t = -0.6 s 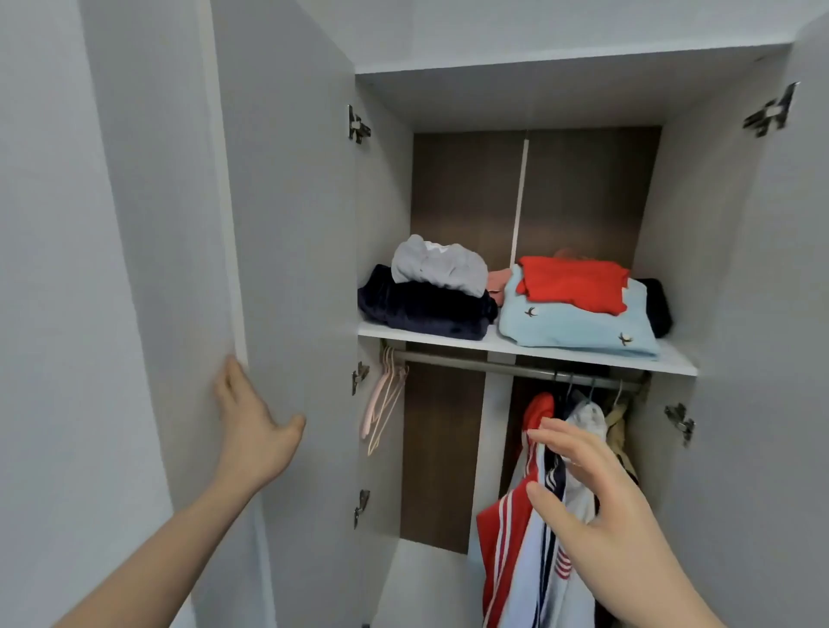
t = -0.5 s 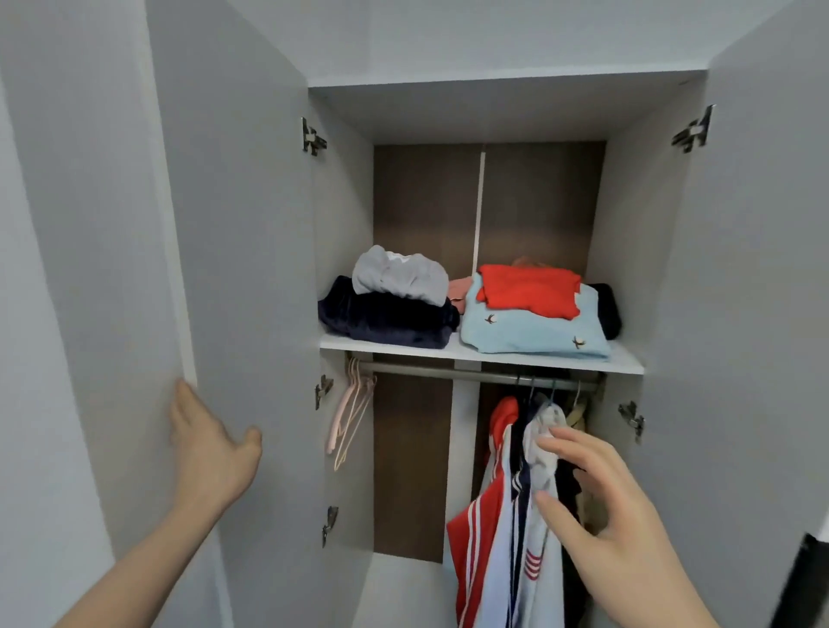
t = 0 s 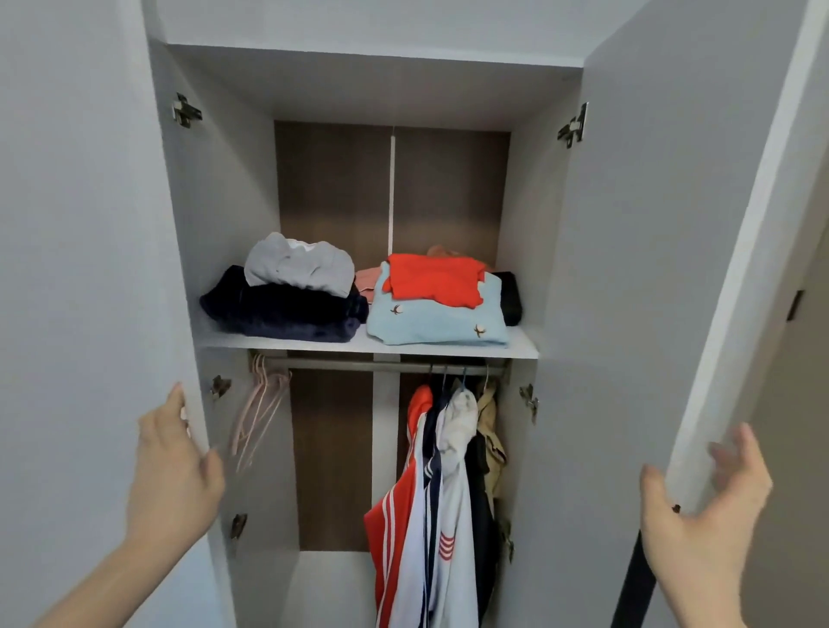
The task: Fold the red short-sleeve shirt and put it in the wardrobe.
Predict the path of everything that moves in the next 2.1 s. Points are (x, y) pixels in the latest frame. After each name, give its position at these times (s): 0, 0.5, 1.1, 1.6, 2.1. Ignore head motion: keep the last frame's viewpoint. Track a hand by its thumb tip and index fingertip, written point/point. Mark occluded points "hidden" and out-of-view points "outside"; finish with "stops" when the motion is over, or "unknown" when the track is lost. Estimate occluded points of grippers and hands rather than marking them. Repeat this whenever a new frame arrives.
white wardrobe door: (175, 324) (282, 332) (283, 301) (278, 293) (282, 287)
white wardrobe door with black handle: (637, 337) (597, 313) (475, 299) (470, 293) (473, 283)
left hand: (213, 460)/(182, 398) (354, 411)/(331, 344) (328, 391)/(343, 329) (317, 387)/(337, 332) (323, 387)/(339, 335)
right hand: (649, 458)/(735, 420) (561, 472)/(588, 415) (410, 433)/(419, 385) (402, 422)/(398, 366) (400, 416)/(393, 363)

